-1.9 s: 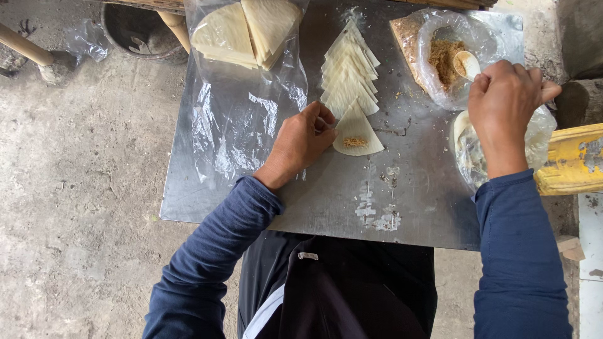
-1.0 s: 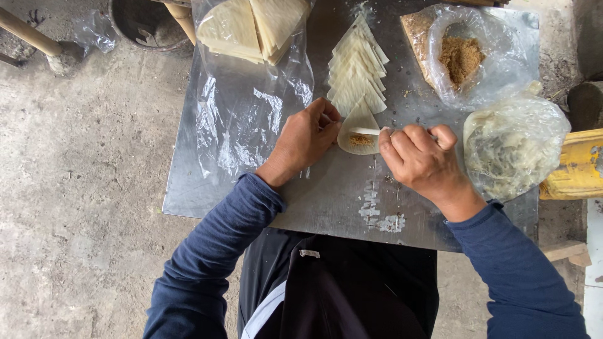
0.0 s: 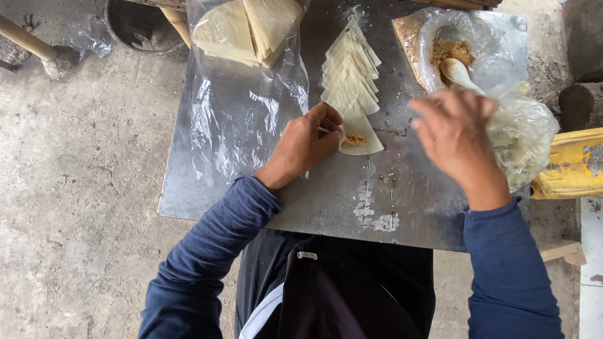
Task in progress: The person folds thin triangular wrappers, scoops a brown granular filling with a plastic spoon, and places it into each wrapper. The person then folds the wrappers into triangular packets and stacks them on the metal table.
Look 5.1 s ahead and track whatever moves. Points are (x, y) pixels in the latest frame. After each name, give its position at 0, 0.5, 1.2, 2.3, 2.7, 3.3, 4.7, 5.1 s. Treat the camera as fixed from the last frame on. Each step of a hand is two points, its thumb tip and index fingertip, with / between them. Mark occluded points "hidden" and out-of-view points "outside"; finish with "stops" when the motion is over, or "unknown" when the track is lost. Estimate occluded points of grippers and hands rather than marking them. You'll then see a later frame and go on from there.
thin triangular wrapper: (357, 136) (355, 138) (351, 133) (353, 129) (352, 129) (351, 128) (355, 110) (353, 104)
left hand: (338, 132)/(334, 122) (343, 139)/(338, 132) (344, 144)/(346, 137) (348, 129)/(340, 122) (347, 132)/(339, 124) (347, 130)/(338, 121) (346, 113)/(345, 105) (337, 115)/(340, 92)
right hand: (417, 123)/(415, 109) (374, 148)/(369, 141) (355, 151)/(355, 141) (363, 132)/(361, 123) (356, 142)/(358, 134) (353, 135)/(357, 131) (361, 118)/(362, 112) (371, 120)/(363, 104)

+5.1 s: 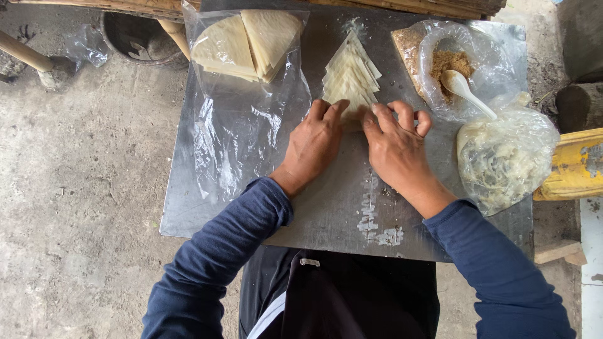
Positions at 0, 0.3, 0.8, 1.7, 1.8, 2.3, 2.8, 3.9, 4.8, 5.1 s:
white plastic spoon: (465, 92) (465, 92) (465, 92) (465, 92) (465, 92) (465, 92) (465, 92) (458, 94) (466, 86) (399, 116)
thin triangular wrapper: (353, 115) (366, 102) (365, 106) hidden hidden hidden hidden hidden hidden hidden
thin triangular wrapper: hidden (346, 113) (346, 113) (346, 113) (346, 113) (346, 112) (398, 80) (349, 139) stops
left hand: (338, 126)/(341, 103) (331, 123)/(315, 109) (332, 124)/(316, 117) (328, 114)/(318, 94) (330, 114)/(318, 95) (329, 111)/(320, 95) (327, 112)/(322, 102) (330, 139)/(323, 122) stops
right hand: (372, 131)/(364, 115) (377, 120)/(361, 95) (366, 110)/(368, 100) (351, 227)/(355, 220) (342, 250)/(344, 242) (337, 142)/(345, 115) (406, 71)/(407, 68) (459, 99)/(467, 101) (471, 89)/(472, 95) (407, 119)/(407, 121)

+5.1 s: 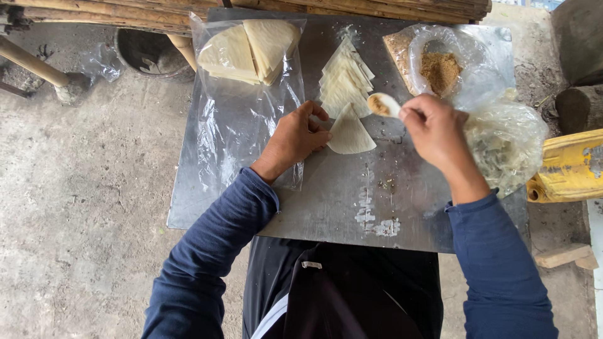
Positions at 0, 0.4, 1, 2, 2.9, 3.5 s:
white plastic spoon: (395, 110) (356, 133) (354, 137) (453, 86) stops
left hand: (327, 136)/(323, 119) (324, 135)/(319, 118) (324, 135)/(320, 118) (329, 138)/(327, 124) (335, 140)/(331, 129) (334, 140)/(332, 133)
right hand: (402, 113)/(403, 115) (371, 139)/(368, 131) (372, 141)/(372, 140) (373, 155)/(368, 142) (362, 142)/(357, 134) (348, 147)/(346, 140)

